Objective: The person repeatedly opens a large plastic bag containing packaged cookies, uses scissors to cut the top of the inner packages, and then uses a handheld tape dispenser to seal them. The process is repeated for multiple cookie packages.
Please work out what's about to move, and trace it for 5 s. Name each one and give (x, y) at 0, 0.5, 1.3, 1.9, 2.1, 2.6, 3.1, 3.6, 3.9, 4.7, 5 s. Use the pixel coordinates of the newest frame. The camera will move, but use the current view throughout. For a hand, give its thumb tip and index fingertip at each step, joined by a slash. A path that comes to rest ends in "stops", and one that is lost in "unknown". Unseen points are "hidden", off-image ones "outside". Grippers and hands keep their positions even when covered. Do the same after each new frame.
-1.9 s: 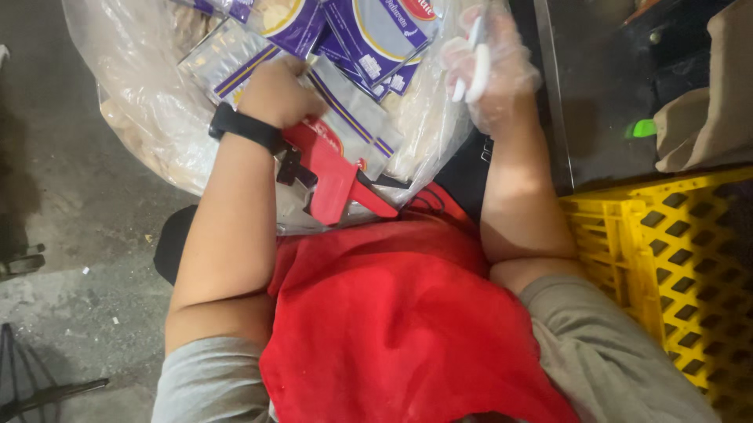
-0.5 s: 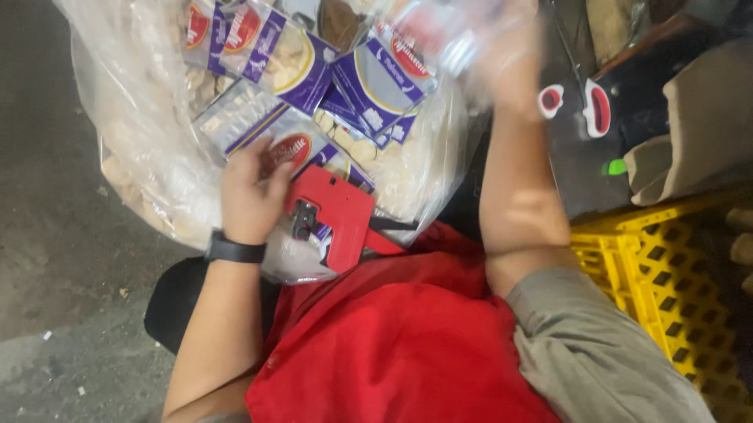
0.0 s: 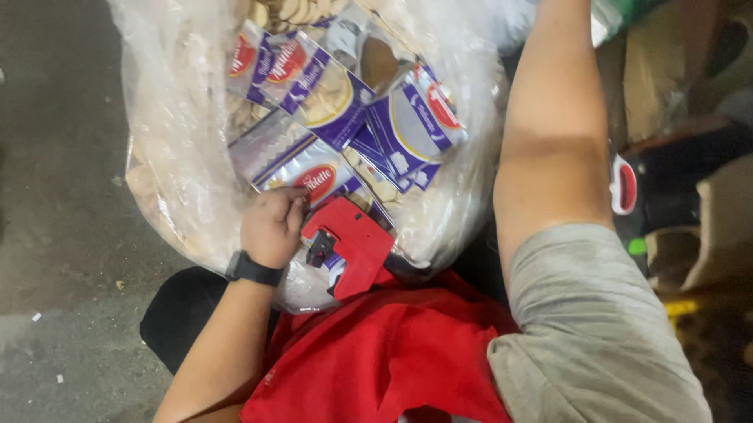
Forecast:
red label gun: (352, 243) (352, 243) (399, 202) (424, 212) (394, 211) (411, 201) (439, 209) (419, 203) (391, 227) (441, 203) (428, 198)
stack of purple and silver pouches: (306, 176) (306, 176) (302, 213) (292, 188) (291, 183) (291, 187) (281, 178) (280, 180) (283, 185) stops
left hand: (300, 200)/(303, 195) (302, 197)/(304, 192) (330, 228)/(326, 210) (341, 228)/(331, 220) (338, 228)/(329, 220) (311, 215)/(319, 201) (320, 223)/(315, 221) (303, 211)/(299, 202) (311, 225)/(315, 212) (315, 238)/(312, 224) (295, 221)/(300, 200)
right hand: outside (421, 96)/(434, 75) (408, 236)/(419, 187) (428, 257)/(426, 233) (415, 258)/(421, 242) (421, 253)/(422, 240) (441, 252)/(438, 235) (422, 252)/(427, 222) (413, 271)/(421, 238) (429, 238)/(435, 224) (421, 243)/(443, 226)

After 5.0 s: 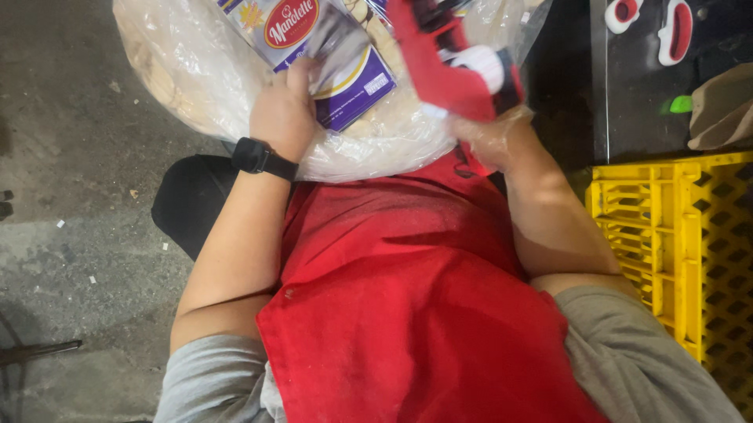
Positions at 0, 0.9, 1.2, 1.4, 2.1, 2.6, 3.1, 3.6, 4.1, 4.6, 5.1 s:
red label gun: (453, 68) (467, 63) (455, 66) (420, 82) (465, 63) (431, 100) (464, 63) (406, 63) (380, 113) stops
stack of purple and silver pouches: (295, 28) (301, 25) (300, 24) (298, 25) (301, 24) (302, 26) (302, 25) (283, 31) (337, 62) (371, 80) (371, 50)
left hand: (309, 94)/(314, 69) (334, 117)/(331, 102) (335, 112)/(325, 101) (313, 90)/(315, 66) (335, 115)/(328, 105) (336, 118)/(335, 104) (336, 119)/(333, 108) (254, 63)/(240, 24) (273, 72)/(286, 55) (256, 32)/(253, 0) (291, 69)/(270, 31)
right hand: (443, 124)/(467, 108) (456, 110)/(467, 104) (454, 127)/(457, 101) (435, 138)/(451, 83) (465, 117)/(465, 95) (446, 140)/(459, 98) (465, 118)/(466, 89) (423, 114)/(427, 39) (413, 38)/(384, 18) (439, 82)/(395, 26) (428, 67)/(452, 0)

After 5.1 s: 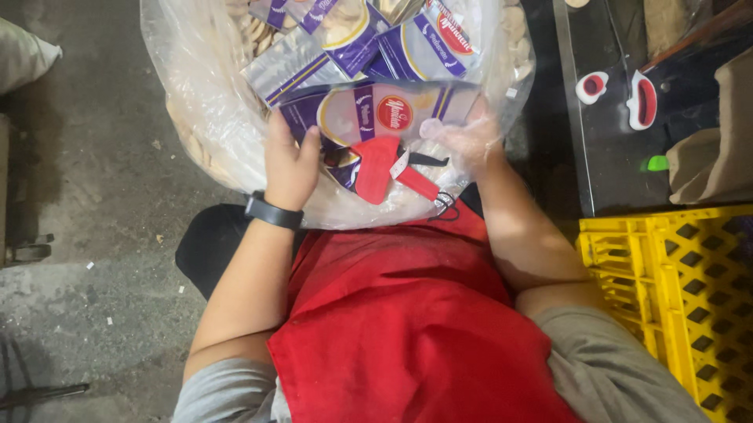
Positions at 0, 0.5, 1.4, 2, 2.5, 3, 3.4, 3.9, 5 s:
scissors with white and red handles: (625, 66) (625, 66) (613, 67) (549, 95) (376, 145) (388, 147) (385, 147) (384, 148) (386, 155)
stack of purple and silver pouches: (379, 114) (376, 122) (368, 83) (298, 38) (274, 45) (265, 46) (267, 45) (274, 53) (309, 74)
left hand: (312, 129)/(296, 99) (314, 131)/(296, 113) (298, 107)/(298, 94) (237, 69)/(240, 60) (226, 97)/(227, 85) (221, 102)/(218, 90) (224, 102)/(225, 87) (214, 92)/(194, 61) (237, 103)/(221, 70)
right hand: (428, 127)/(446, 75) (429, 140)/(429, 114) (604, 59)/(638, 67) (547, 83)/(556, 73) (440, 169)/(379, 163) (452, 168)/(385, 163) (448, 168)/(382, 167) (424, 182)/(385, 165) (393, 175)/(375, 162)

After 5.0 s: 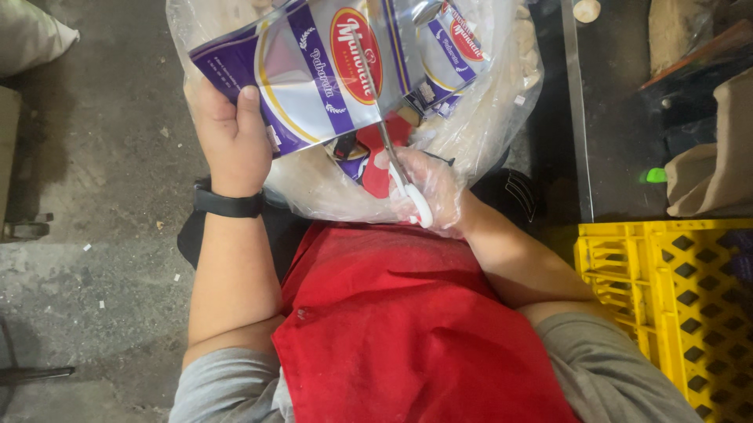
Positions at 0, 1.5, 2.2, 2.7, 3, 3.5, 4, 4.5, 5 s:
scissors with white and red handles: (392, 153) (408, 143) (406, 142) (394, 138) (385, 145) (365, 158) (372, 154) (381, 153) (391, 145)
stack of purple and silver pouches: (320, 71) (366, 113) (363, 121) (339, 124) (237, 69) (266, 83) (280, 92) (310, 115) (323, 133)
left hand: (247, 94)/(234, 60) (296, 110)/(296, 90) (299, 117)/(300, 95) (282, 118)/(282, 96) (204, 96)/(192, 65) (229, 105)/(222, 70) (244, 107)/(246, 73) (272, 119)/(279, 88) (286, 130)/(301, 104)
right hand: (397, 175)/(379, 161) (399, 184)/(389, 145) (400, 175)/(393, 144) (388, 183)/(388, 157) (388, 194)/(378, 169) (389, 229)/(369, 196) (379, 199)/(374, 190) (382, 197)/(369, 175) (384, 194)/(381, 168)

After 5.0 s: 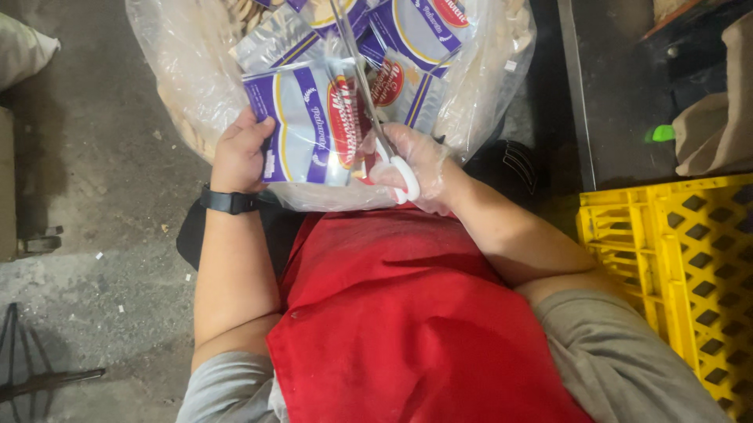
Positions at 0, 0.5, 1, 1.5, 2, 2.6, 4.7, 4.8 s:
scissors with white and red handles: (376, 127) (482, 57) (524, 41) (526, 46) (447, 71) (597, 47) (617, 35) (617, 35)
stack of purple and silver pouches: (306, 121) (279, 42) (417, 35) stops
bunch of silver pouch top offcuts: (406, 94) (406, 94) (406, 94) (406, 94) (409, 135) (305, 91) hidden hidden
left hand: (268, 121)/(280, 92) (245, 60)/(250, 37) (380, 125)/(351, 59) (353, 47)/(334, 46) (422, 89)/(404, 84) (296, 77)/(297, 54) (328, 125)/(316, 104) (328, 124)/(316, 102)
right hand: (374, 178)/(369, 152) (480, 73)/(464, 58) (490, 61)/(507, 34) (487, 65)/(512, 47) (425, 111)/(452, 78) (609, 48)/(658, 28) outside outside

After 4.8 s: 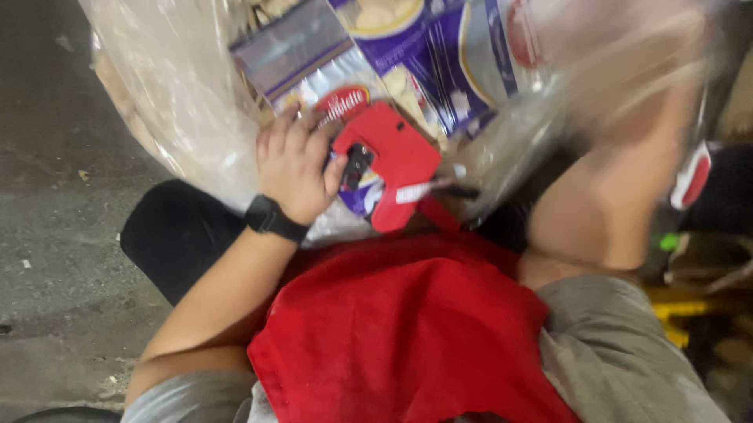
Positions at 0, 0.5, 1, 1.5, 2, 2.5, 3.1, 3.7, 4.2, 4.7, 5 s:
red label gun: (394, 159) (397, 134) (463, 156) (468, 171) (468, 131) (451, 146) (455, 160) (448, 138) (449, 139) (407, 150) (465, 137)
stack of purple and silver pouches: (324, 94) (324, 94) (327, 82) (316, 82) (316, 79) (314, 82) (313, 79) (311, 80) (310, 85) (306, 79) (306, 80)
left hand: (347, 156)/(336, 122) (341, 155)/(332, 119) (370, 182)/(357, 159) (361, 179)/(352, 153) (350, 160)/(347, 151) (332, 151)/(339, 145) (348, 176)/(352, 137) (348, 182)/(341, 164) (335, 171)/(336, 162) (333, 171)/(334, 154) (343, 182)/(335, 163)
right hand: (516, 63)/outside (427, 203)/(439, 127) (447, 235)/(468, 191) (462, 244)/(468, 205) (449, 208)/(470, 173) (455, 221)/(466, 201) (458, 229)/(470, 175) (448, 205)/(451, 178) (449, 210)/(452, 183) (431, 221)/(446, 193) (459, 218)/(471, 192)

